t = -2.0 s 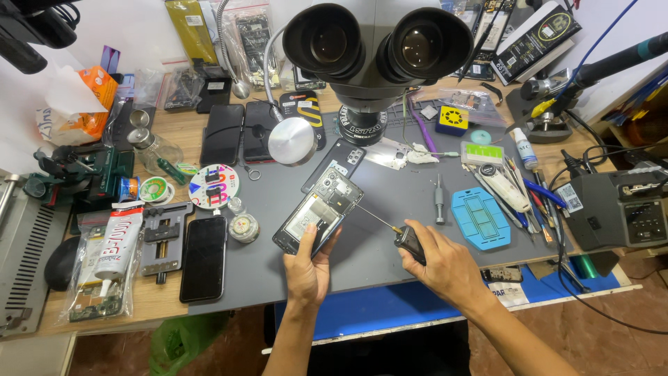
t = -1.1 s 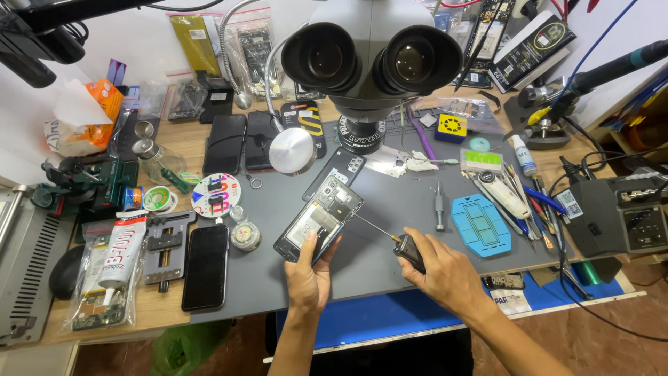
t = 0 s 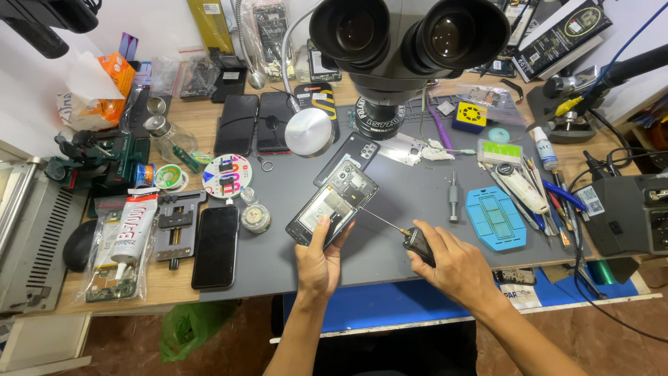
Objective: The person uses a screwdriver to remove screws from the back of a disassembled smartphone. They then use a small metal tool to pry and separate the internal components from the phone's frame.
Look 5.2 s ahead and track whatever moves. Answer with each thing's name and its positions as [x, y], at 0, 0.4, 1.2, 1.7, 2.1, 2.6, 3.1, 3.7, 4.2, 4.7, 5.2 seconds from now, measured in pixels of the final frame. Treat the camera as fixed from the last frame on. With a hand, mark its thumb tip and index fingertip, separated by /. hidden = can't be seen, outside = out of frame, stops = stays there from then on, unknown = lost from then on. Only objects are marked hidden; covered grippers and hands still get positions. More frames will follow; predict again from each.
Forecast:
black electric screwdriver: [419, 244] [417, 245] [410, 249] [408, 249] [406, 252] [401, 256] [403, 257] [394, 258] stops
right hand: [411, 254]/[418, 223] [410, 256]/[417, 224] [405, 259]/[410, 228] [404, 260]/[409, 229] [401, 263]/[404, 231] [397, 267]/[401, 235] [398, 268]/[400, 236] [390, 270]/[391, 237] stops

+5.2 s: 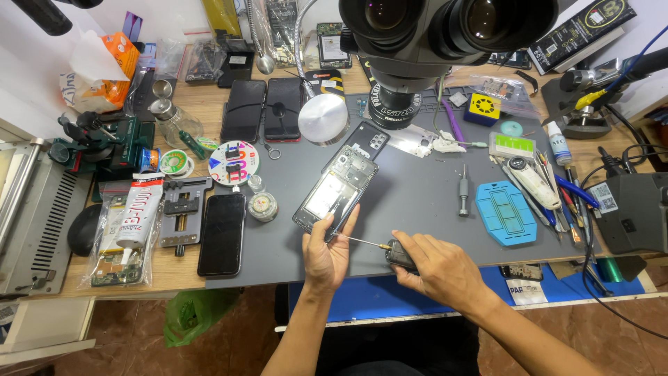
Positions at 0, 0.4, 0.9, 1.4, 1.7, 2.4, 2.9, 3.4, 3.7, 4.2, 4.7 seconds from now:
disassembled smartphone: [336, 192] [334, 191] [355, 202] [355, 201] [345, 207] [329, 199] [333, 192] stops
black electric screwdriver: [401, 254] [405, 258] [505, 204] [527, 218] [527, 218] [505, 203] [441, 242] [426, 247] stops
left hand: [331, 215]/[331, 194] [330, 215]/[334, 196] [300, 209]/[343, 187] [364, 219]/[340, 182] [374, 217]/[355, 182] [348, 207]/[339, 178] [351, 209]/[352, 179] [354, 209]/[359, 180] stops
right hand: [395, 266]/[397, 232] [398, 269]/[398, 234] [488, 211]/[510, 195] [385, 228]/[386, 220] [391, 209]/[393, 215] [487, 207]/[515, 196] [430, 251]/[432, 218] [419, 258]/[420, 226] stops

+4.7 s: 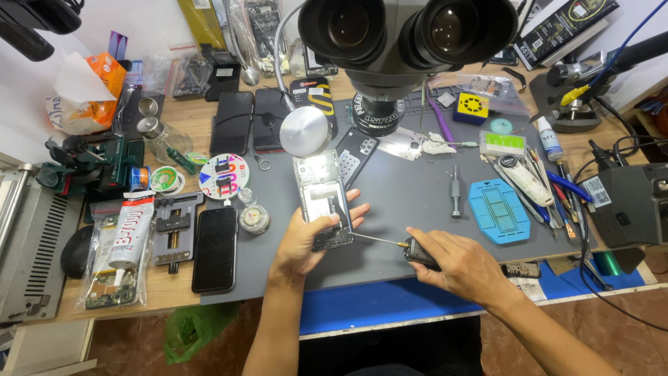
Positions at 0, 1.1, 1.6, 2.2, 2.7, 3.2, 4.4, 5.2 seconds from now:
disassembled smartphone: [323, 198] [325, 200] [325, 200] [323, 200] [323, 200] [323, 200] [318, 200] [308, 202]
left hand: [342, 221]/[347, 192] [345, 222]/[350, 193] [344, 220]/[349, 193] [343, 221]/[348, 192] [343, 222]/[348, 193] [343, 221]/[349, 192] [342, 216]/[338, 185] [332, 207]/[316, 179]

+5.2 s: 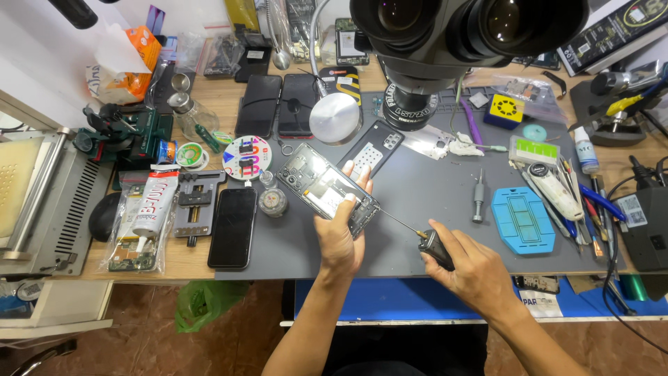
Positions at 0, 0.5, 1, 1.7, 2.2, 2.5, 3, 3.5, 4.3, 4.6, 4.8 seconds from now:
disassembled smartphone: [329, 190] [322, 192] [323, 191] [323, 191] [314, 189] stops
black electric screwdriver: [435, 249] [430, 250] [429, 250] [428, 252] [423, 247] stops
left hand: [353, 198]/[339, 168] [350, 199]/[335, 169] [349, 197]/[335, 169] [349, 197]/[335, 168] [344, 195]/[327, 165] [338, 196]/[318, 167] [339, 196]/[320, 168] [321, 204]/[321, 168] [302, 204]/[317, 167] [302, 201]/[318, 165] [303, 201]/[322, 164]
right hand: [425, 255]/[433, 222] [420, 258]/[428, 225] [420, 258]/[427, 225] [418, 259]/[425, 226] [413, 255]/[419, 221] stops

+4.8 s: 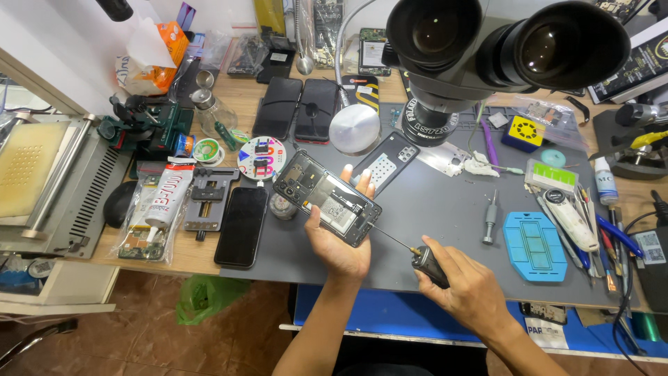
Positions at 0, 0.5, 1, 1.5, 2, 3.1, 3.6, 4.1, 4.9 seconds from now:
disassembled smartphone: [327, 198] [333, 195] [332, 194] [335, 194] [334, 193] [341, 195] [342, 202] [341, 213] [342, 207]
black electric screwdriver: [429, 265] [433, 264] [435, 263] [435, 265] [436, 266] [438, 269] [436, 277] [436, 293] [436, 288]
left hand: [315, 207]/[336, 172] [321, 201]/[340, 167] [320, 202]/[340, 168] [322, 200]/[343, 168] [323, 199]/[342, 168] [329, 201]/[349, 168] [330, 210]/[351, 174] [330, 220]/[352, 184] [331, 213]/[350, 181]
right hand: [418, 271]/[426, 239] [422, 269]/[429, 238] [424, 269]/[431, 237] [426, 271]/[433, 239] [426, 272]/[432, 239] [428, 275]/[436, 243] [424, 283]/[436, 250] [423, 300]/[434, 266] [424, 294]/[435, 263]

